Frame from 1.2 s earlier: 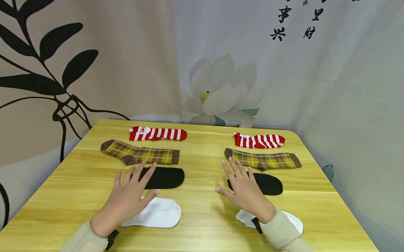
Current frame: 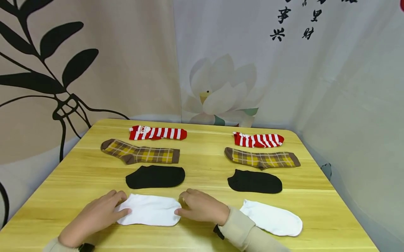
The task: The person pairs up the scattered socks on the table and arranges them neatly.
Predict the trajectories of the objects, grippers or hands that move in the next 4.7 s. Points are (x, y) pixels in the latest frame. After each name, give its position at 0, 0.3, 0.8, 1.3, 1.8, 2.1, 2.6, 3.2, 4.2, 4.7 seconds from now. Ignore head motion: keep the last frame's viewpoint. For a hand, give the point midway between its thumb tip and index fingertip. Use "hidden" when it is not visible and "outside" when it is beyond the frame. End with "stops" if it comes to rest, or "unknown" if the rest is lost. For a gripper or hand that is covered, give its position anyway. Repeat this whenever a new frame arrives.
white ankle sock: (150, 211) (149, 212) (152, 210) (160, 203) (179, 198) (192, 202) (205, 209) stops
left hand: (127, 207) (125, 208) (125, 211) (137, 196) (153, 195) (166, 198) (178, 203) (179, 207) (175, 210) (176, 205)
right hand: (174, 207) (174, 210) (178, 207) (184, 197) (203, 189) (215, 191) (227, 200) (227, 202) (227, 203) (230, 198)

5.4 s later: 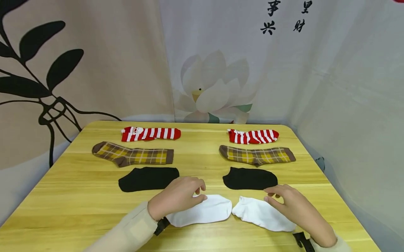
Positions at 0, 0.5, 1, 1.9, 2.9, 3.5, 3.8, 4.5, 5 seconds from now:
white ankle sock: (264, 214) (264, 214) (264, 214) (269, 212) (270, 211) (268, 205) (262, 203) (237, 197) (210, 194)
left hand: (202, 196) (219, 196) (229, 202) (230, 209) (235, 206) (234, 203) (228, 203) (205, 199) (183, 198)
right hand: (260, 197) (284, 202) (287, 206) (286, 217) (290, 211) (287, 202) (282, 199) (263, 193) (242, 191)

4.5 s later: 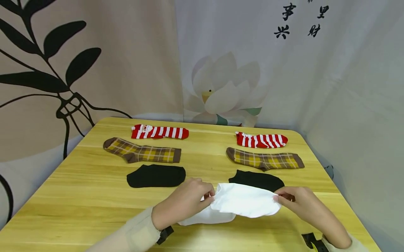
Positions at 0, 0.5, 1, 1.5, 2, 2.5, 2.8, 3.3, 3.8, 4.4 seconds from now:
white ankle sock: (246, 200) (223, 197) (210, 200) (209, 202) (208, 203) (206, 208) stops
left hand: (210, 200) (188, 197) (176, 202) (177, 202) (176, 204) (176, 210) (177, 212) (173, 215) (174, 215) (173, 211)
right hand: (269, 198) (247, 194) (234, 195) (233, 197) (231, 199) (229, 205) (228, 208) stops

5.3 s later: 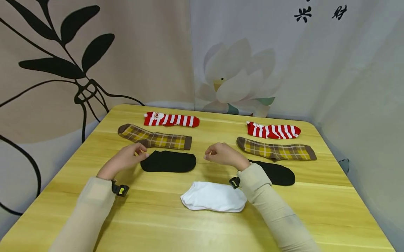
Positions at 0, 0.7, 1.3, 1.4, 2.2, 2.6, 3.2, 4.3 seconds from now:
black ankle sock: (169, 162) (169, 162) (169, 163) (169, 163) (175, 157) (188, 158) (210, 161) (213, 164)
left hand: (145, 153) (144, 160) (144, 162) (144, 162) (150, 153) (160, 154) (183, 158) (187, 163)
right hand: (201, 157) (188, 159) (189, 159) (189, 159) (194, 155) (209, 155) (231, 159) (233, 162)

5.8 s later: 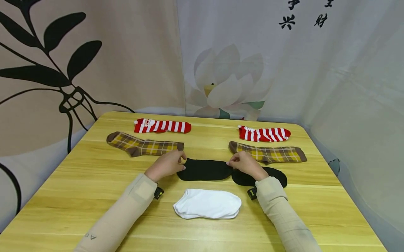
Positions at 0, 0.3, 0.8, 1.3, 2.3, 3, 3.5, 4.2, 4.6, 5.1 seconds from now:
black ankle sock: (258, 176) (258, 176) (258, 176) (258, 176) (258, 176) (263, 179) (265, 180) (267, 175) (263, 169) (251, 163)
left hand: (183, 164) (194, 163) (216, 162) (229, 163) (236, 170) (234, 174) (234, 174) (235, 169) (232, 161) (220, 155)
right hand: (225, 164) (232, 162) (253, 165) (272, 168) (280, 175) (280, 177) (280, 178) (280, 171) (277, 164) (269, 158)

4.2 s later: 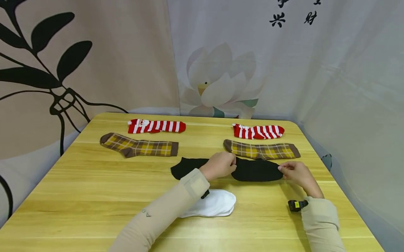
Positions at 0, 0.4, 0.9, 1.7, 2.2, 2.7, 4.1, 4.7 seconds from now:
black ankle sock: (256, 169) (253, 163) (243, 157) (211, 155) (201, 159) (199, 162) (199, 166) (198, 167)
left hand: (229, 167) (227, 159) (214, 153) (183, 152) (173, 158) (172, 160) (173, 165) (172, 164)
right hand: (274, 168) (271, 161) (262, 155) (234, 153) (224, 157) (220, 161) (219, 166) (220, 165)

